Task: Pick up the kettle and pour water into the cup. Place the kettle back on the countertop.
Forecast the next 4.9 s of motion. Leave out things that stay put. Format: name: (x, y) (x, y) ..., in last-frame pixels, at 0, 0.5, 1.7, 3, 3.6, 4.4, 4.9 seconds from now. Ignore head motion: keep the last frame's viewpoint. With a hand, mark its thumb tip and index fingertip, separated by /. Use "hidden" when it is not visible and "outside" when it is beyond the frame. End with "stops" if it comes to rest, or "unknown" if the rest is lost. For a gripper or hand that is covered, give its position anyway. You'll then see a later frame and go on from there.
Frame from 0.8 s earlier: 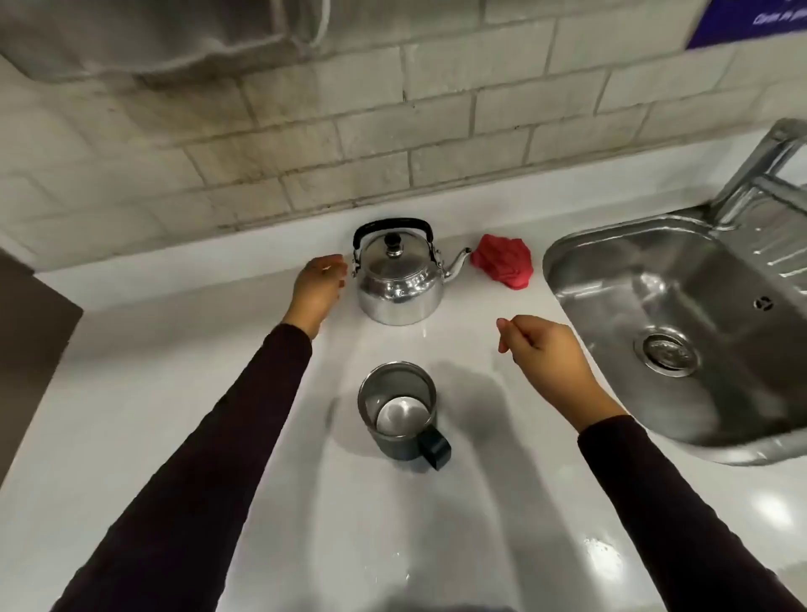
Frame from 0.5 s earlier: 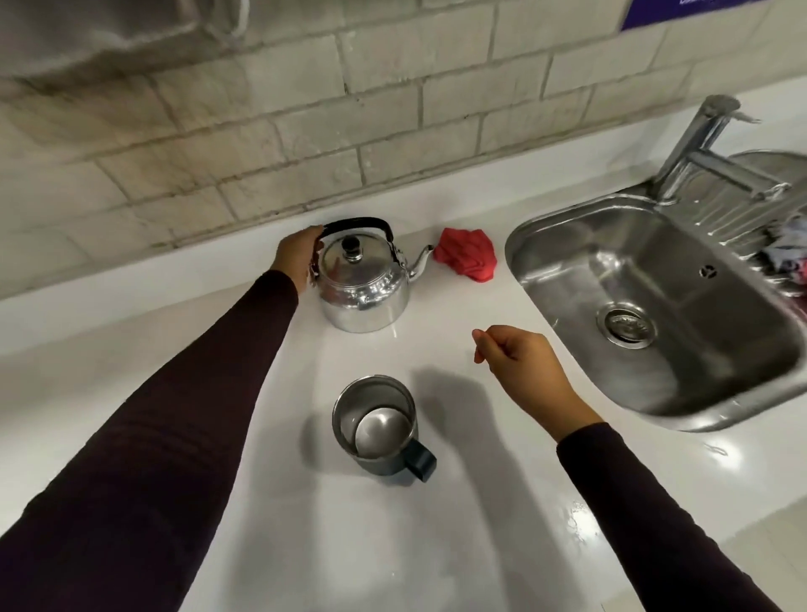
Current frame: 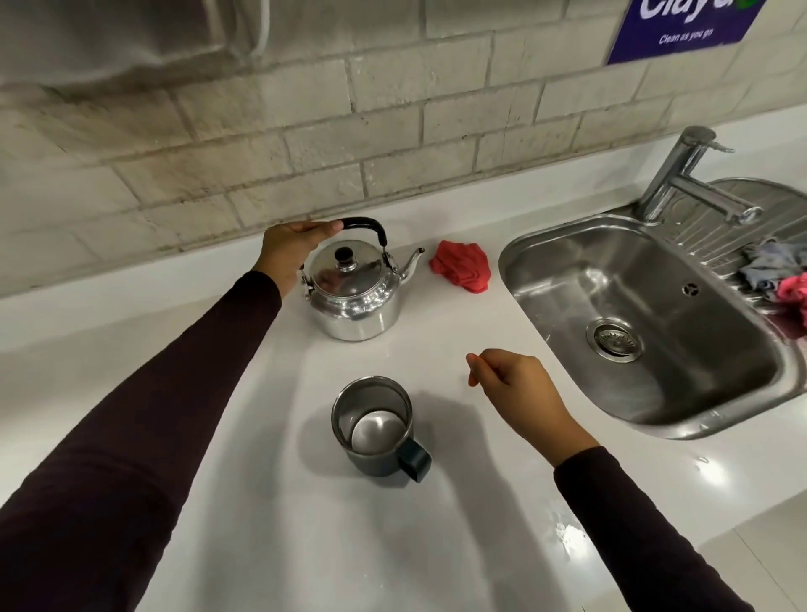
silver kettle with black handle: (353, 293) (222, 371) (85, 548) (27, 526) (9, 529) (247, 367) (328, 293)
left hand: (342, 221)/(335, 224) (208, 239)/(196, 236) (189, 389)/(174, 372) (185, 365)/(174, 343) (104, 363)/(81, 339) (206, 280)/(193, 287) (324, 225)/(313, 228)
right hand: (471, 355)/(476, 389) (465, 359)/(472, 394) (455, 389)/(466, 423) (448, 391)/(461, 424) (449, 390)/(462, 418) (455, 388)/(468, 420) (472, 366)/(484, 397)

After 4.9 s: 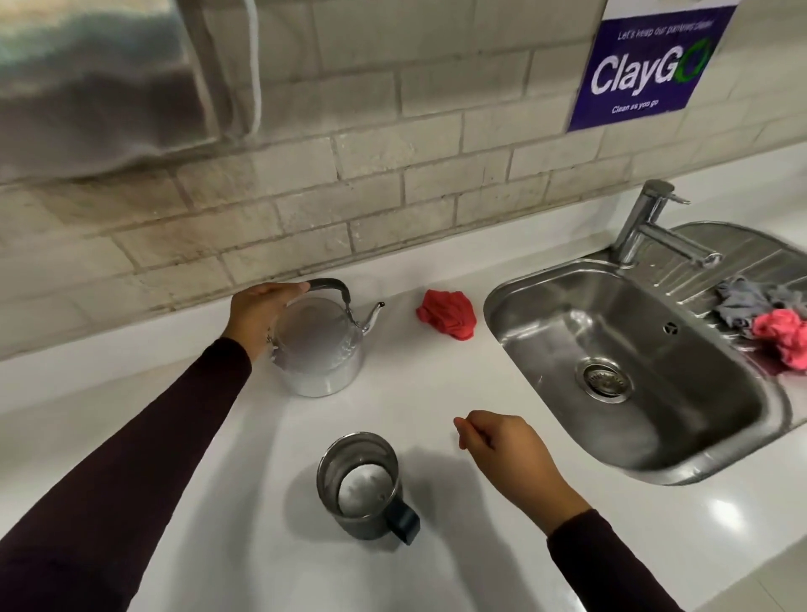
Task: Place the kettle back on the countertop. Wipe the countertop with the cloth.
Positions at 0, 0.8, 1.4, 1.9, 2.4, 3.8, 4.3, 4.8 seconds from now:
dark green steel mug: (362, 486) (362, 486) (362, 486) (362, 486) (364, 480) (274, 501) (324, 487) (336, 496)
red cloth: (448, 313) (448, 313) (439, 309) (438, 393) (441, 463) (384, 426) (453, 519) (459, 508)
left hand: (312, 284)/(301, 287) (288, 298)/(285, 292) (295, 513)/(311, 498) (407, 536)/(417, 531) (407, 494)/(424, 538) (299, 534)/(296, 609) (348, 515)/(343, 576) (362, 524)/(377, 566)
right hand: (458, 418)/(471, 449) (465, 400)/(481, 425) (416, 316)/(430, 315) (444, 429)/(452, 427) (428, 501)/(440, 442) (388, 453)/(369, 424) (472, 540)/(438, 517) (478, 536)/(445, 501)

